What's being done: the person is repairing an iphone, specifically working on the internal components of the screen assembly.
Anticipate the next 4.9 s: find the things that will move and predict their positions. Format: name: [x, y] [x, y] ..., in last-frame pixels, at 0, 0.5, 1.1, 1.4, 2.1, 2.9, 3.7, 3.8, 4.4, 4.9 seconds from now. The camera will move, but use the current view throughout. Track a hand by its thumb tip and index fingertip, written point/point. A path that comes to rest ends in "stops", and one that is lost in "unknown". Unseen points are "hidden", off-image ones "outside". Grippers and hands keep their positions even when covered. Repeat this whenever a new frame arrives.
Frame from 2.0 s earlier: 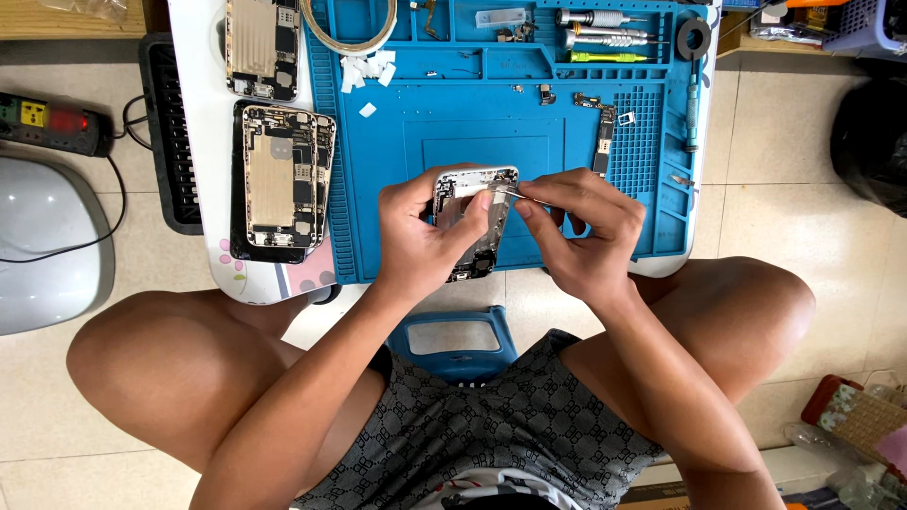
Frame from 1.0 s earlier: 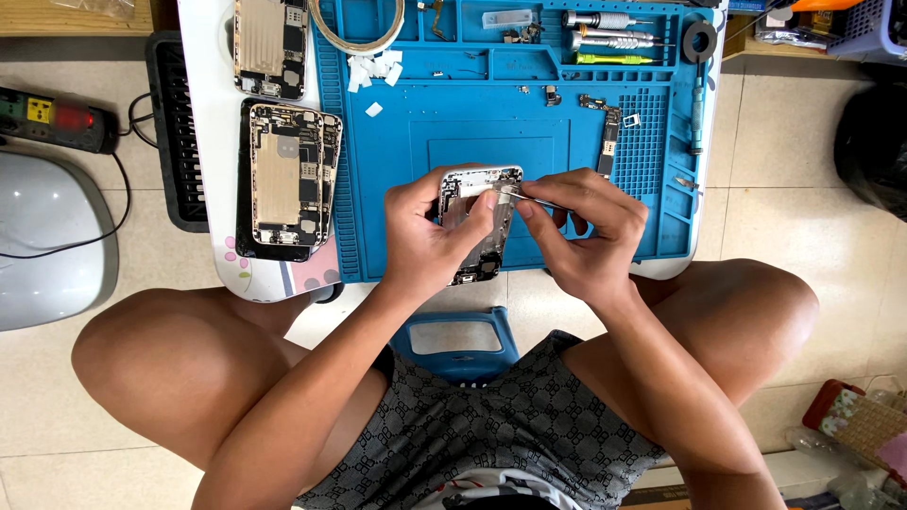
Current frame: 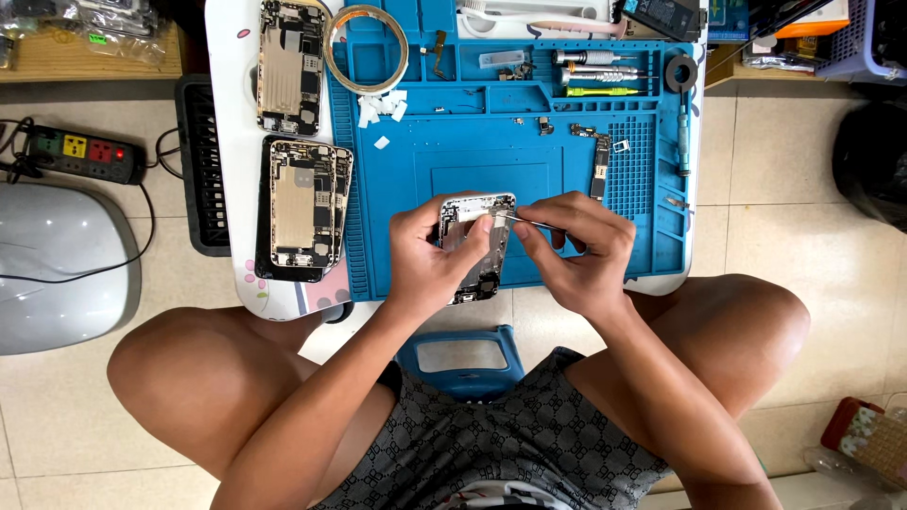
curved metal tweezers: [536, 224] [534, 224] [530, 224] [529, 224] [526, 228] [521, 233] [517, 228] [518, 227] [538, 231] [574, 215]
left hand: [488, 217]/[491, 206] [487, 217]/[491, 204] [487, 220]/[490, 204] [488, 218]/[490, 204] [486, 221]/[489, 206] [491, 221]/[491, 209] [485, 217]/[486, 205] [484, 216]/[485, 204] [480, 215]/[487, 205] [501, 225]/[512, 217]
right hand: [518, 219]/[514, 210] [518, 220]/[512, 210] [515, 219]/[511, 212] [514, 219]/[510, 212] [510, 223]/[505, 219] [513, 226]/[506, 230] [512, 221]/[504, 223] [510, 219]/[505, 219] [517, 224]/[522, 216] [521, 209]/[526, 213]

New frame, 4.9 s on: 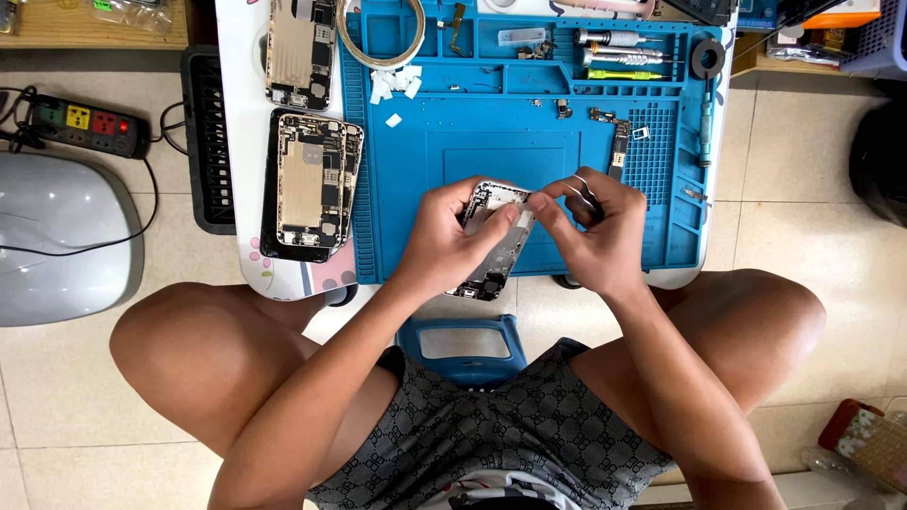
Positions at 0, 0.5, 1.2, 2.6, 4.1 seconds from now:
silver iPhone rear housing: [492, 241] [497, 216] [491, 203] stops
curved metal tweezers: [590, 201] [567, 210] [564, 205] [554, 212] [552, 208]
left hand: [515, 209]/[526, 201] [497, 193]/[514, 173] [494, 185]/[508, 165] [481, 199]/[505, 175] [492, 196]/[505, 170]

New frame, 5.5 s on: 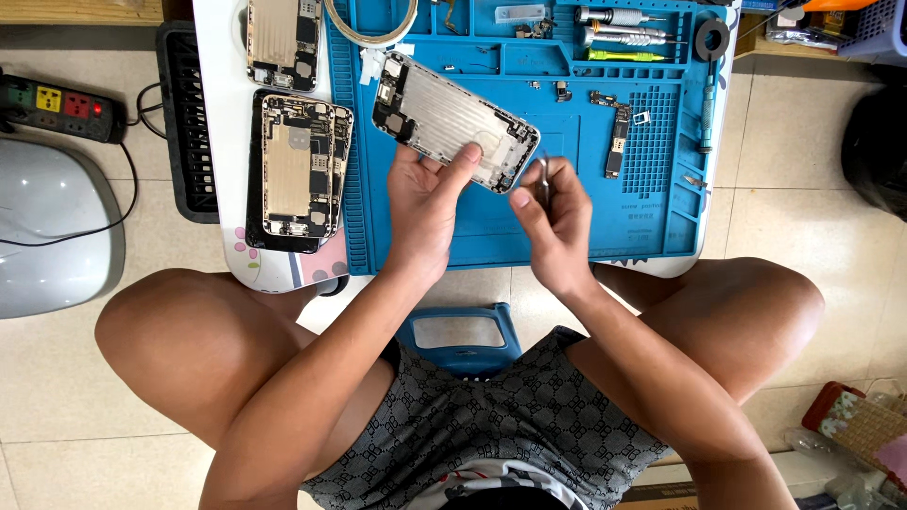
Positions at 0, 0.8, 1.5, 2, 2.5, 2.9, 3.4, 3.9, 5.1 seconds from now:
silver iPhone rear housing: [455, 123] [439, 136] [442, 129] [446, 123] [449, 119] [452, 114] [459, 106] [459, 100] [418, 139]
curved metal tweezers: [544, 186] [535, 187] [539, 206] [542, 204] [543, 205] [544, 204] [550, 200] [553, 194] [527, 221]
small white adhesive backing piece: [485, 173] [467, 181] [450, 190] [455, 187] [452, 184] [454, 178] [461, 166] [462, 158] [423, 201]
left hand: [479, 145]/[447, 111] [484, 172]/[428, 114] [495, 180]/[455, 140] [490, 174]/[454, 132] [490, 171]/[455, 126] [495, 167]/[458, 114] [499, 157]/[467, 102] [507, 158]/[475, 103] [463, 202]/[434, 140]
right hand: [519, 188]/[524, 180] [512, 176]/[503, 183] [512, 194]/[508, 202] [511, 191]/[509, 200] [511, 193]/[507, 198] [517, 192]/[514, 195] [524, 188]/[520, 191] [526, 180]/[521, 183] [499, 207]/[494, 212]

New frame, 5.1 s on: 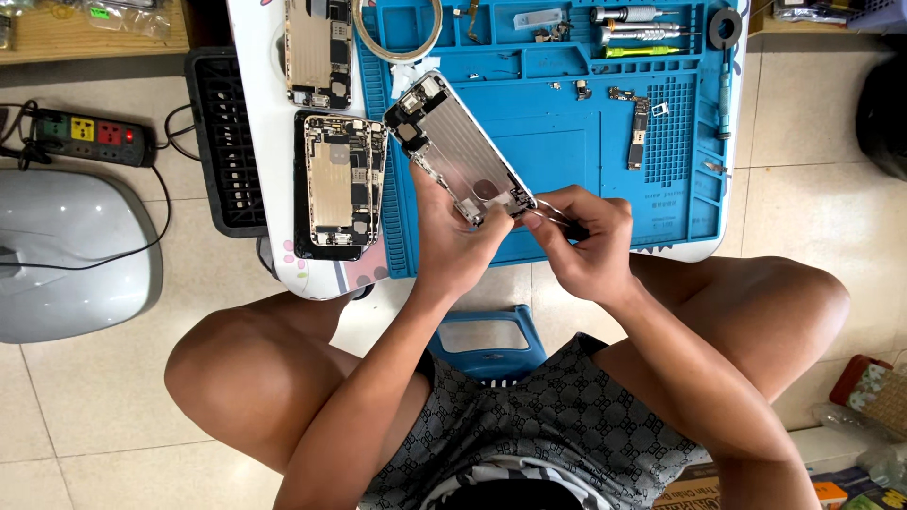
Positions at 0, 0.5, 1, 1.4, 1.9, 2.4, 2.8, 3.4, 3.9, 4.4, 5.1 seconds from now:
silver iPhone rear housing: [458, 150] [466, 142] [476, 177] [482, 185] [483, 192] [485, 192] [480, 193] [476, 191] [482, 165] [494, 167] [499, 163]
curved metal tweezers: [561, 220] [575, 203] [633, 154] [584, 174] [582, 176] [579, 179] [574, 174] [599, 177] [608, 185] [575, 214] [596, 204]
small white adhesive backing piece: [469, 208] [497, 192] [525, 176] [547, 163] [547, 167] [548, 165] [543, 164] [540, 162] [541, 183] [531, 202] [516, 228]
left hand: [505, 207]/[478, 152] [506, 185]/[464, 131] [538, 174]/[527, 142] [550, 177]/[529, 151] [551, 181]/[532, 150] [550, 178]/[529, 140] [543, 175]/[520, 142] [545, 179]/[525, 144] [513, 171]/[533, 128] [564, 182]/[545, 141] [510, 154]/[560, 133]
right hand: [533, 208]/[529, 213] [540, 192]/[535, 203] [619, 148]/[619, 132] [577, 170]/[578, 160] [578, 175]/[578, 167] [574, 173]/[574, 172] [572, 171]/[571, 169] [587, 172]/[591, 165] [583, 182]/[588, 161] [558, 213]/[563, 198] [582, 202]/[583, 197]

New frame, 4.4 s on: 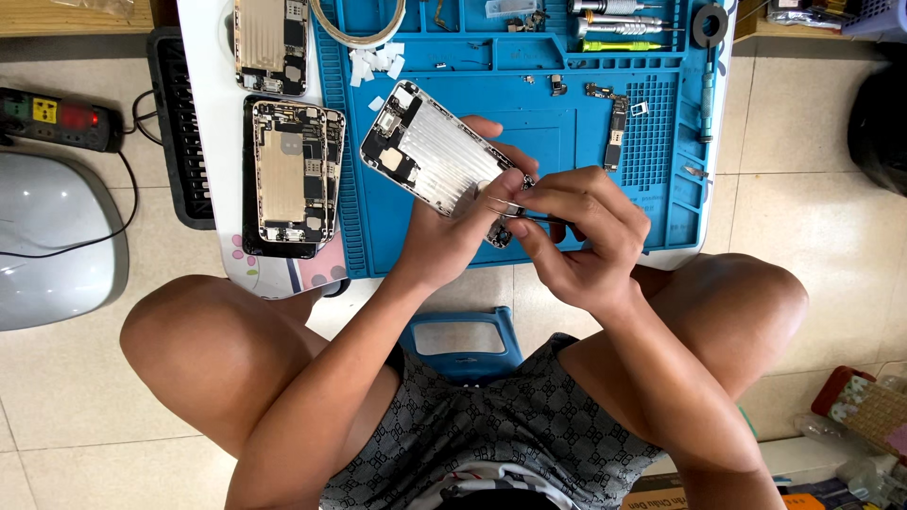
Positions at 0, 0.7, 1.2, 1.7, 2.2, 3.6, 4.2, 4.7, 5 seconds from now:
silver iPhone rear housing: [445, 160] [446, 156] [495, 170] [500, 173] stops
curved metal tweezers: [530, 214] [552, 203] [505, 226] [505, 229] [505, 232] stops
small white adhesive backing piece: [480, 200] [465, 228] [475, 241] [472, 242] stops
left hand: [518, 179]/[501, 133] [452, 145]/[516, 126] [443, 158]/[548, 141] [443, 166]/[543, 143] [442, 168]/[549, 148] [443, 169]/[549, 150] [440, 170]/[553, 151] [443, 170]/[552, 152] [448, 171]/[555, 154]
right hand: [512, 212]/[517, 197] [536, 201]/[538, 196] [509, 218]/[502, 217] [511, 220]/[506, 222] [511, 222]/[505, 226] [505, 226]/[501, 229] [498, 230]/[496, 233] [508, 227]/[505, 233] [506, 228]/[506, 234]

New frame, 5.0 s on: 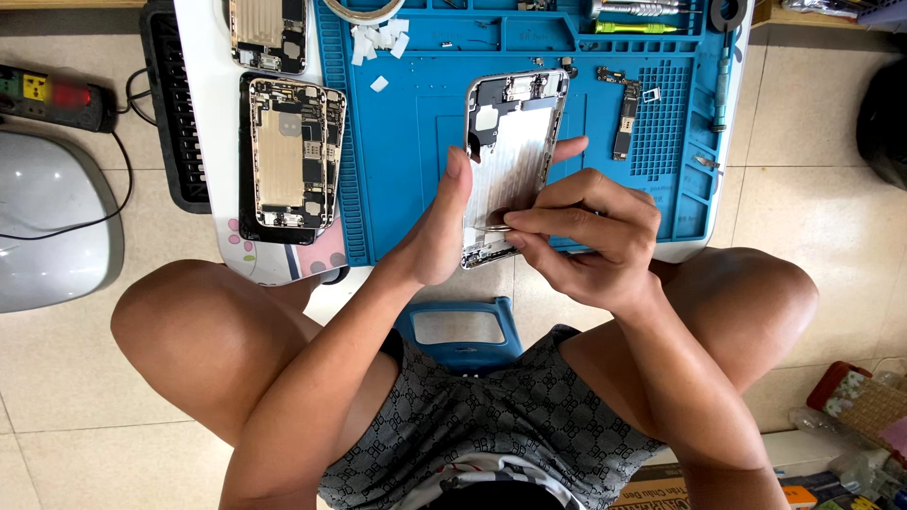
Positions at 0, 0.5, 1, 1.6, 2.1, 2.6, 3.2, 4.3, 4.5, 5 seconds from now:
silver iPhone rear housing: [512, 167] [507, 162] [464, 165] [459, 195] [457, 190] [462, 189] [436, 163] [500, 165] [505, 168] [501, 173]
curved metal tweezers: [509, 228] [507, 243] [603, 134] [491, 94] [421, 43] [424, 34] [429, 18] [497, 222] [496, 222] [491, 226]
small white adhesive backing piece: [475, 238] [472, 237] [565, 132] [434, 78] [393, 47] stops
left hand: [455, 157]/[566, 142] [452, 149]/[566, 131] [418, 143]/[521, 133] [415, 172]/[484, 162] [412, 169]/[488, 159] [416, 169]/[494, 154] [377, 151]/[475, 122] [472, 126]/[551, 195] [470, 127]/[504, 118] [476, 131]/[525, 227]
right hand: [514, 218]/[514, 224] [507, 228]/[503, 237] [611, 138]/[600, 130] [468, 85]/[466, 79] [409, 44]/[397, 27] [420, 48]/[397, 30] [439, 42]/outside [517, 226]/[511, 224] [513, 227]/[507, 222] [506, 231]/[501, 223]

